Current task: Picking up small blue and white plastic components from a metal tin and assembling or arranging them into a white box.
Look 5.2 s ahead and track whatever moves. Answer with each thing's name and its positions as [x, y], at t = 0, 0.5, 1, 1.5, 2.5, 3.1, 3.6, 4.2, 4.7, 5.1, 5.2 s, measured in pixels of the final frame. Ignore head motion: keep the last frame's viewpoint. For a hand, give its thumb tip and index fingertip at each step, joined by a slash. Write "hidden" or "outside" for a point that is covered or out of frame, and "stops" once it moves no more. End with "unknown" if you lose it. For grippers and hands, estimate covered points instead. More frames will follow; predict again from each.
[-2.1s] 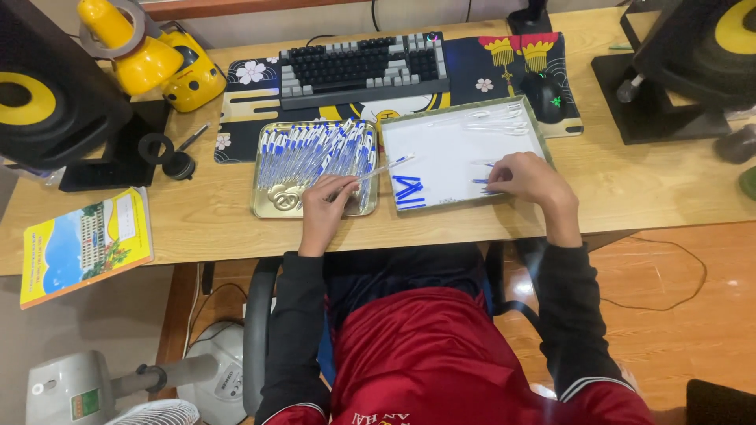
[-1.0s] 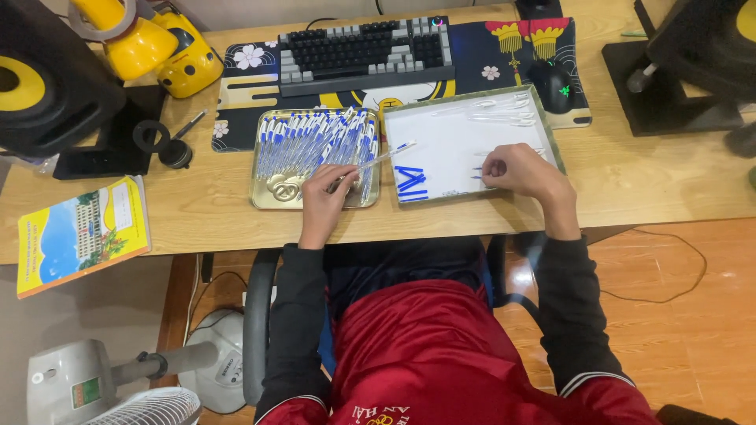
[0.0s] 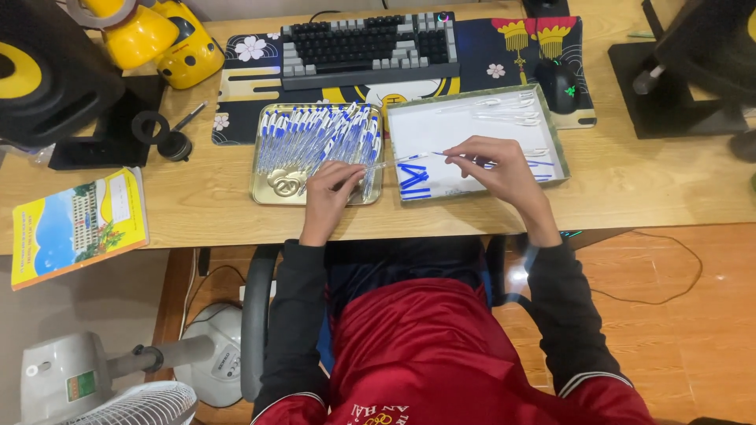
thin blue ink refill: [463, 157] [447, 169] [398, 166] [384, 161] hidden hidden hidden hidden hidden hidden hidden
short blue plastic pen piece: hidden hidden hidden [415, 191] [425, 192] [424, 161] [443, 143] [444, 143] [442, 144] [436, 152] [435, 152]
right hand: [450, 159]/[442, 155] [442, 171]/[433, 169] [480, 139]/[448, 113] [427, 192]/[420, 185] [426, 200]/[429, 194] [431, 174]/[424, 158] [434, 146]/[435, 144] [432, 144]/[438, 141] [422, 149]/[433, 142] [419, 158]/[427, 150] [420, 158]/[425, 148]

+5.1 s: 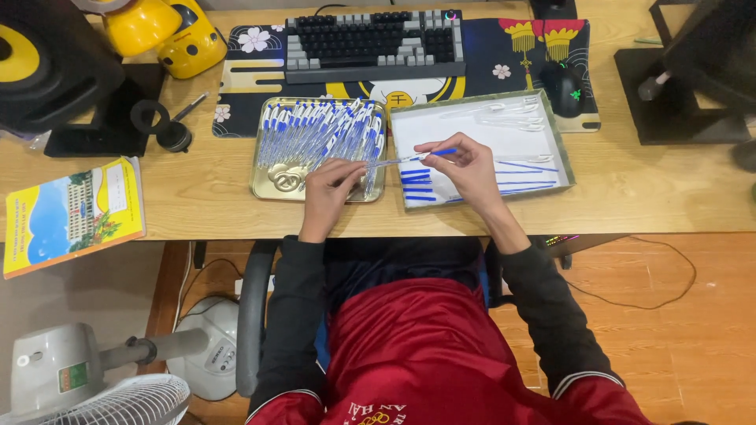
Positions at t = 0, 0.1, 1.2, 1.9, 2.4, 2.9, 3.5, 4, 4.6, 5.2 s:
clear pen barrel with white clip: [387, 162] [388, 162] [385, 173] [393, 168] [402, 169] [335, 135] stops
short blue plastic pen piece: [441, 152] [440, 152] [411, 177] hidden hidden hidden hidden hidden hidden hidden
clear pen barrel with white clip: hidden hidden hidden hidden hidden hidden hidden [505, 135] [489, 124] [399, 187]
left hand: [365, 171]/[368, 166] [365, 172]/[368, 167] [369, 175]/[373, 170] [370, 176]/[373, 172] [372, 177]/[376, 172] [326, 157]/[325, 155] [320, 159]/[323, 151] [322, 162]/[326, 153] [329, 160]/[337, 150] [381, 194]/[385, 182]
right hand: [423, 158]/[432, 150] [424, 158]/[430, 148] [428, 171]/[403, 170] [416, 164]/[411, 147] [415, 168]/[424, 139] [456, 145]/[446, 140] [495, 161]/[494, 149] [520, 147]/[520, 130] [502, 139]/[501, 133] [429, 191]/[418, 188]

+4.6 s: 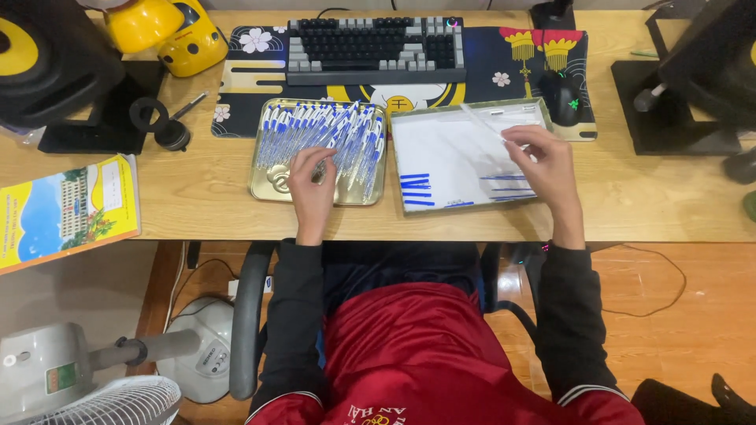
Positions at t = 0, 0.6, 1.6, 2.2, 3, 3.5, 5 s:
clear pen barrel with white clip: [490, 130] [400, 190] [387, 173] stops
left hand: [330, 161]/[338, 152] [382, 197]/[387, 185] [370, 180]/[373, 172] [368, 175]/[373, 169] stops
right hand: [503, 145]/[501, 139] [430, 195]/[419, 191] [502, 197]/[501, 182] [502, 188]/[499, 175] [436, 193]/[426, 188] [438, 188]/[435, 181] [433, 180]/[427, 169]

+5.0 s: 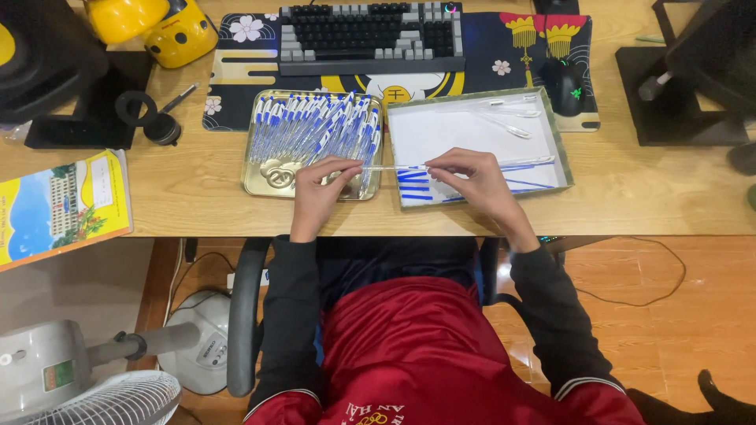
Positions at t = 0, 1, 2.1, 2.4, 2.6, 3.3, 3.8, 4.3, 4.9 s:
thin blue ink refill: hidden hidden hidden hidden hidden [518, 165] [518, 165] [492, 176] [496, 150]
right hand: [430, 175]/[424, 164] [444, 169]/[443, 157] [432, 176]/[429, 169] [430, 163]/[428, 156] [431, 161]/[432, 152] [425, 166]/[421, 157] [426, 164]/[421, 145] [487, 190]/[483, 173] [484, 157]/[481, 147]

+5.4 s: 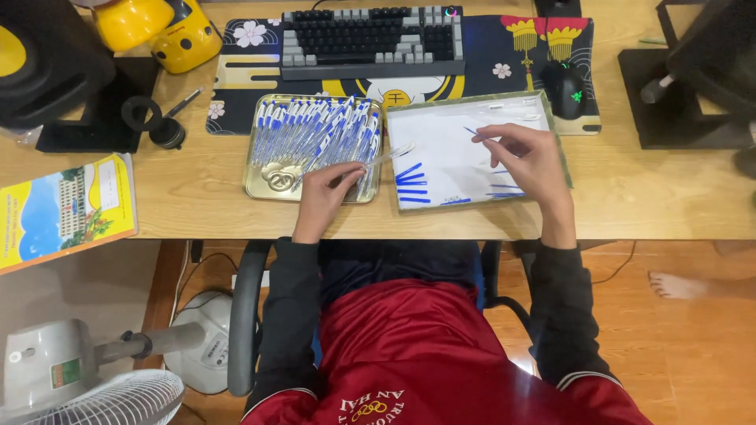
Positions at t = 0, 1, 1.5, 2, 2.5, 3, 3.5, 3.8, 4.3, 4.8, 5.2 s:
thin blue ink refill: [487, 138] [477, 141] [458, 146] [455, 150] [370, 159] [370, 160] hidden hidden hidden hidden hidden
short blue plastic pen piece: [411, 182] [411, 182] [411, 182] [411, 182] [411, 182] [413, 182] [425, 152] [455, 136] [446, 143] [439, 150] [434, 152]
right hand: [483, 143]/[477, 133] [470, 136]/[452, 141] [456, 139]/[438, 139] [452, 141]/[435, 144] [421, 179]/[416, 161] [421, 188]/[418, 179] [430, 167]/[423, 145] [445, 144]/[440, 140] [434, 150]/[431, 143] [446, 153]/[430, 143] [445, 154]/[429, 145]

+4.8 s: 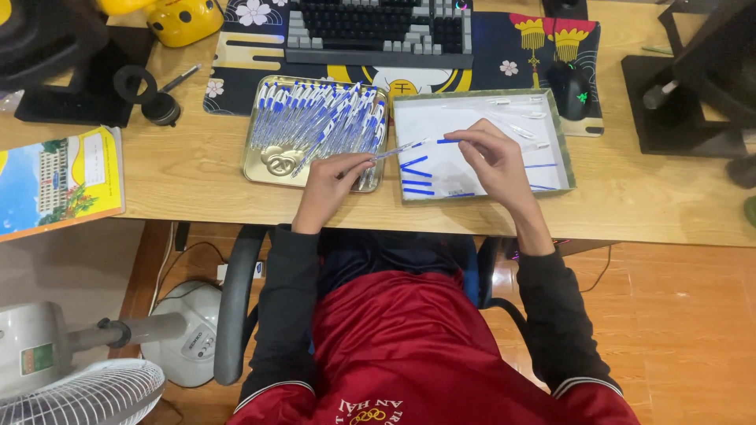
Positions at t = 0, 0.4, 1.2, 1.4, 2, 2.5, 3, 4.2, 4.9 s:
clear pen barrel with white clip: [390, 152] [394, 155] [400, 160] [399, 163] [397, 170] [402, 170] [403, 168] [335, 119] [335, 119]
short blue plastic pen piece: [450, 141] [445, 142] [444, 150] [434, 155] hidden hidden hidden hidden hidden
clear pen barrel with white clip: [526, 148] [526, 148] [526, 148] [526, 148] [526, 148] [526, 148] [526, 148] [507, 146] [431, 156]
left hand: [370, 165]/[377, 158] [370, 167]/[379, 159] [369, 168]/[384, 164] [372, 173]/[384, 168] [377, 176]/[386, 171] [378, 176]/[385, 170] [379, 177]/[384, 170] [325, 145]/[321, 137] [400, 166]/[407, 143]
right hand: [459, 142]/[444, 132] [457, 144]/[442, 134] [451, 151]/[438, 142] [448, 157]/[427, 147] [417, 179]/[404, 142] [411, 176]/[414, 162] [412, 176]/[412, 160] [517, 141]/[513, 131] [447, 163]/[440, 153]

